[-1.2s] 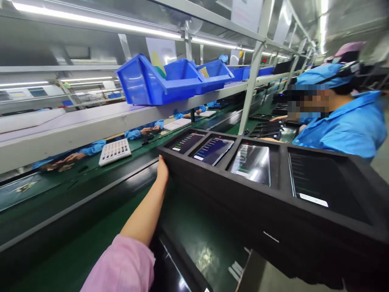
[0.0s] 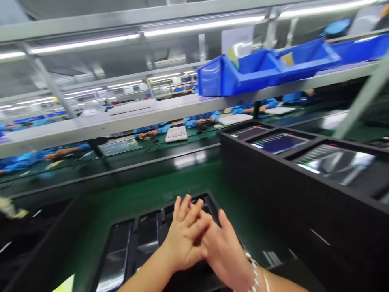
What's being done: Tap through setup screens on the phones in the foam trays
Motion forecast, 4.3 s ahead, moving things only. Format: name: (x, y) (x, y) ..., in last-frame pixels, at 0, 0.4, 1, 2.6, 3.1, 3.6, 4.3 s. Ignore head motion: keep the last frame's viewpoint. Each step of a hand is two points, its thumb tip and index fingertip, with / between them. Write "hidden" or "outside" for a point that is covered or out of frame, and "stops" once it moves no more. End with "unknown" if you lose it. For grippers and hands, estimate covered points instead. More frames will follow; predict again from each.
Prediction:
left hand: (208, 252)/(206, 213) (117, 284)/(139, 232) (119, 248)/(115, 234) (156, 225)/(161, 207) (139, 227)/(137, 210) (99, 273)/(89, 259) (135, 239)/(128, 219)
right hand: (214, 223)/(186, 207) (180, 224)/(181, 202) (208, 207)/(217, 205) unknown

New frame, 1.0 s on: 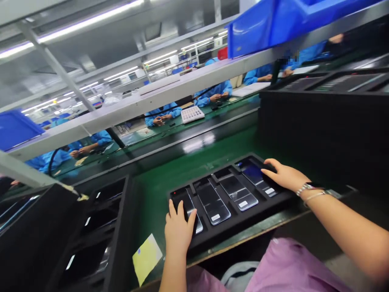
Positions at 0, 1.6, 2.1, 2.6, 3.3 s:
left hand: (190, 210)/(179, 201) (216, 189)/(213, 175) (205, 191)/(196, 178) (184, 229)/(167, 221) (205, 201)/(191, 187)

